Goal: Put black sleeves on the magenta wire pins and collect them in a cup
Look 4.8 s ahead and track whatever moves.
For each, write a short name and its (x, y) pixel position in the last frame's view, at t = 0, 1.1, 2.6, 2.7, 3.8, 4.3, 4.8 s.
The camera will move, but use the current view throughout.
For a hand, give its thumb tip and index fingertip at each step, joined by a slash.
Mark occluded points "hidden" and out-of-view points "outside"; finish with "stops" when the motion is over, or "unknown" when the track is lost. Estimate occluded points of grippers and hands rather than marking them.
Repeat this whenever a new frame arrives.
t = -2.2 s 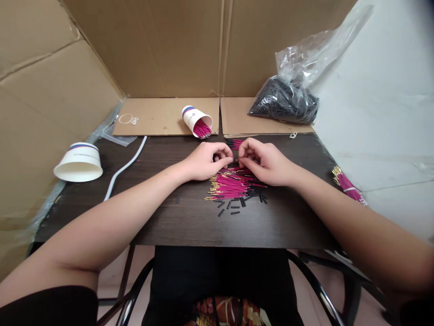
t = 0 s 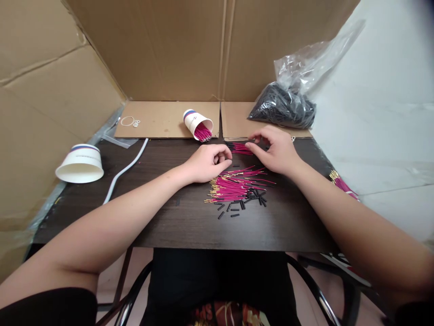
magenta wire pin: hidden (240, 171) (235, 165) (235, 165) (235, 153) hidden hidden
left hand: (230, 162)/(229, 163) (232, 167)/(233, 169) (232, 163)/(231, 166) (232, 163)/(231, 166) (227, 155)/(229, 154) (226, 160)/(225, 159) (219, 168)/(223, 166)
right hand: (247, 144)/(249, 143) (251, 174)/(250, 177) (238, 163)/(237, 168) (239, 164)/(237, 167) (240, 163)/(239, 165) (247, 145)/(247, 141) (243, 171)/(244, 171)

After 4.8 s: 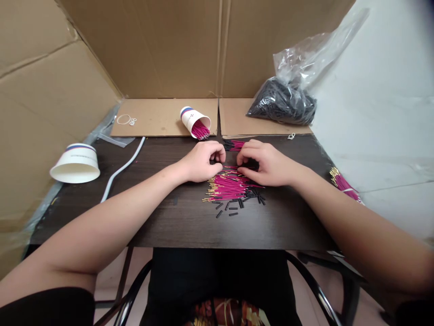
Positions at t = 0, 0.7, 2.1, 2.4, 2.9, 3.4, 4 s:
magenta wire pin: (232, 168) (231, 168) (231, 169) (228, 165) (232, 160) (254, 151) (259, 159)
left hand: (217, 167)/(221, 165) (213, 172)/(212, 171) (216, 169)/(216, 170) (213, 169)/(214, 170) (223, 158)/(221, 163) (227, 160)/(225, 161) (227, 162)/(225, 162)
right hand: (242, 169)/(242, 169) (240, 171)/(243, 173) (241, 167)/(243, 171) (239, 165)/(234, 168) (242, 161)/(241, 164) (256, 153)/(257, 155) (265, 156)/(268, 160)

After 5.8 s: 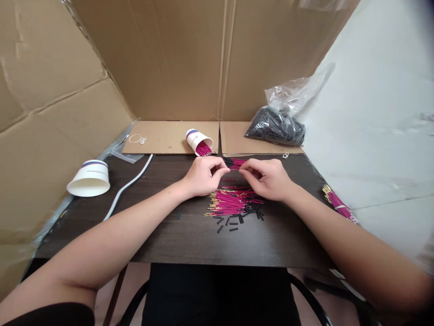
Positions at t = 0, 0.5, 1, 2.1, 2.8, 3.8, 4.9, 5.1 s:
left hand: (228, 169)/(224, 176) (231, 174)/(227, 180) (231, 174)/(228, 180) (219, 178)/(218, 179) (221, 179)/(219, 180) (221, 179)/(219, 179) (216, 180)/(219, 180) (220, 179)/(221, 180)
right hand: (242, 172)/(242, 175) (240, 174)/(240, 177) (241, 175)/(240, 176) (241, 175)/(239, 176) (241, 181)/(238, 183) (239, 178)/(236, 181) stops

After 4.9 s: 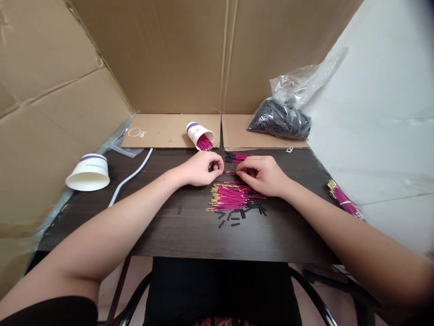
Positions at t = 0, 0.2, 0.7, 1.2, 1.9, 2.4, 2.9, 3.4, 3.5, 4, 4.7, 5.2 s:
magenta wire pin: (231, 172) (231, 173) (231, 174) (231, 173) (235, 163) hidden hidden hidden hidden hidden hidden hidden
magenta wire pin: hidden hidden hidden hidden (234, 175) (234, 175) (234, 175) (236, 175) (236, 172) (268, 171) (268, 172) (263, 174)
left hand: (217, 174)/(220, 175) (221, 173)/(222, 175) (224, 173)/(223, 174) (224, 173)/(223, 174) (226, 165)/(224, 167) (227, 170)/(223, 171) (223, 166)/(224, 170) (225, 166)/(223, 169) (225, 166)/(223, 170) (227, 168)/(223, 170) stops
right hand: (240, 172)/(237, 176) (240, 173)/(236, 176) (239, 173)/(237, 177) (238, 173)/(235, 177) (245, 160)/(242, 163) (243, 155)/(241, 153) (246, 172)/(246, 169) (239, 174)/(242, 178) (245, 169)/(247, 174) (275, 169)/(276, 171) (275, 171)/(275, 174) (269, 172)/(270, 175)

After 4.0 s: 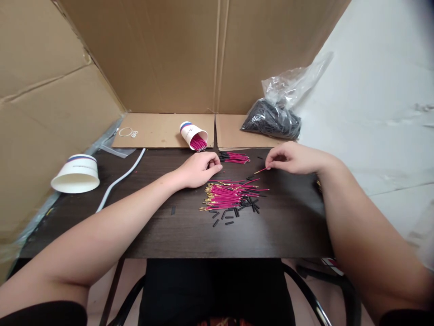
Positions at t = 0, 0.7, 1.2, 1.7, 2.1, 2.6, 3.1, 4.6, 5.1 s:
magenta wire pin: (261, 170) (261, 171) (256, 173) (245, 174) (241, 176) (235, 176) (233, 171) (231, 170) (231, 162)
small black sleeve: (250, 177) (250, 177) (250, 177) (236, 179) (232, 181) (227, 178) (228, 173) (228, 170) (224, 162)
left hand: (221, 167)/(217, 170) (222, 168)/(217, 171) (223, 169)/(217, 171) (229, 178)/(219, 172) (231, 182)/(221, 171) (229, 180)/(224, 178) (229, 175)/(225, 175) (228, 172)/(225, 173) (223, 168)/(221, 164)
right hand: (268, 168)/(268, 170) (268, 170)/(267, 173) (262, 171)/(263, 174) (251, 172)/(251, 175) (248, 173)/(247, 177) (242, 172)/(242, 176) (238, 169)/(239, 172) (236, 169)/(236, 173) (239, 163)/(239, 165)

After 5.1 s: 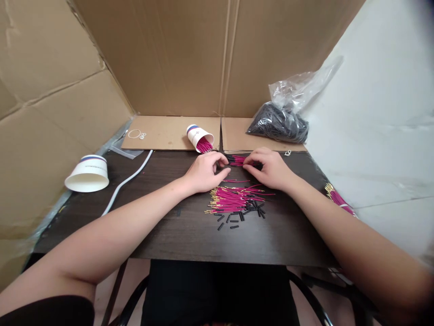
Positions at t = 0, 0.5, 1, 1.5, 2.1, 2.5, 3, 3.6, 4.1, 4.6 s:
left hand: (229, 170)/(227, 167) (229, 170)/(226, 167) (226, 169)/(225, 166) (224, 167)/(223, 164) (222, 166)/(222, 163) (222, 166)/(225, 157) (229, 172)/(227, 151) (229, 174)/(228, 149) (235, 177)/(233, 153) (235, 179)/(239, 165)
right hand: (245, 166)/(245, 168) (247, 166)/(246, 156) (243, 163)/(243, 160) (246, 163)/(245, 164) (248, 162)/(248, 164) (246, 161)/(246, 160) (249, 165)/(248, 163) (240, 163)/(234, 163) (245, 175)/(251, 151) (241, 172)/(240, 160)

